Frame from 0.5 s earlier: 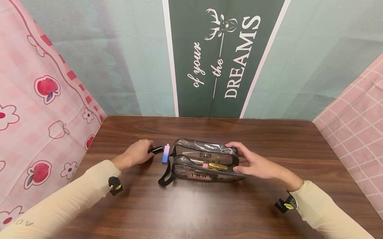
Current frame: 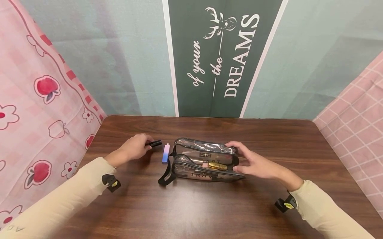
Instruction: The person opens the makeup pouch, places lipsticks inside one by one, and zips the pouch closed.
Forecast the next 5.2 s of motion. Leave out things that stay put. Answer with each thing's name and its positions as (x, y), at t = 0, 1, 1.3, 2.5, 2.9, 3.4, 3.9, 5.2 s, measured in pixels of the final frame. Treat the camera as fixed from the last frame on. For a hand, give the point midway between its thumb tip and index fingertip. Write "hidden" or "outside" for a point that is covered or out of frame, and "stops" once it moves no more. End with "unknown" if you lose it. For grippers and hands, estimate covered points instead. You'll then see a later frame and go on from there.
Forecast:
black lipstick tube: (154, 144) (162, 137) (169, 137) (205, 144) (211, 148) (210, 149) (210, 166) (210, 166)
left hand: (154, 145) (161, 139) (169, 140) (205, 146) (211, 152) (211, 154) (210, 150) (167, 145)

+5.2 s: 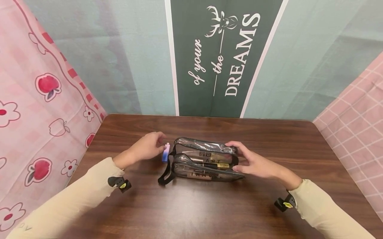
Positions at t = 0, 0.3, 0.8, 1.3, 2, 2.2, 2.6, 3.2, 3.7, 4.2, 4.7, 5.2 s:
pink and blue gradient lipstick: (166, 153) (166, 153) (166, 151) (166, 150) (165, 149) (164, 148) (162, 146) (160, 138) (159, 132) (158, 126) (160, 125) (161, 128)
left hand: (168, 143) (170, 147) (171, 151) (171, 153) (167, 153) (166, 153) (163, 151) (161, 141) (160, 134) (160, 127) stops

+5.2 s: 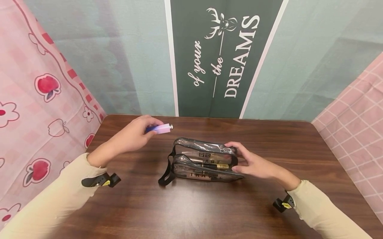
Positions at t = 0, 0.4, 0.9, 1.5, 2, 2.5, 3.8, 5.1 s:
pink and blue gradient lipstick: (160, 129) (165, 130) (173, 133) (196, 140) (206, 148) (206, 147) (200, 158) (200, 158)
left hand: (162, 128) (167, 131) (177, 134) (199, 141) (210, 149) (211, 147) (204, 153) (203, 156)

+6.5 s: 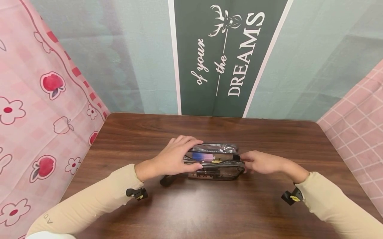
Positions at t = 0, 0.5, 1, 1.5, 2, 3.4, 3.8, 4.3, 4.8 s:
right hand: (247, 168) (245, 169) (249, 168) (252, 166) (252, 165) (251, 157) (247, 158) (242, 154) (234, 150)

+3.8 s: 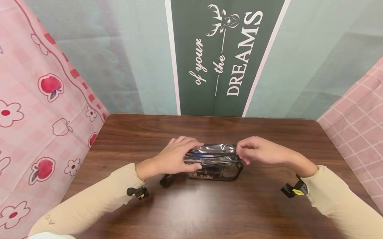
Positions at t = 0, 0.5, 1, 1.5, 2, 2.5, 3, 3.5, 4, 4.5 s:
right hand: (246, 157) (242, 154) (234, 149) (221, 151) (211, 153) (219, 151) (231, 148) (229, 148) (226, 153) (227, 154)

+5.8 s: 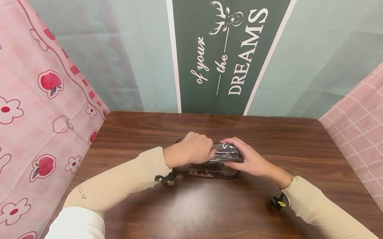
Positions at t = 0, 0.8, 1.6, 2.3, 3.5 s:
left hand: (214, 153) (207, 150) (196, 149) (176, 149) (171, 161)

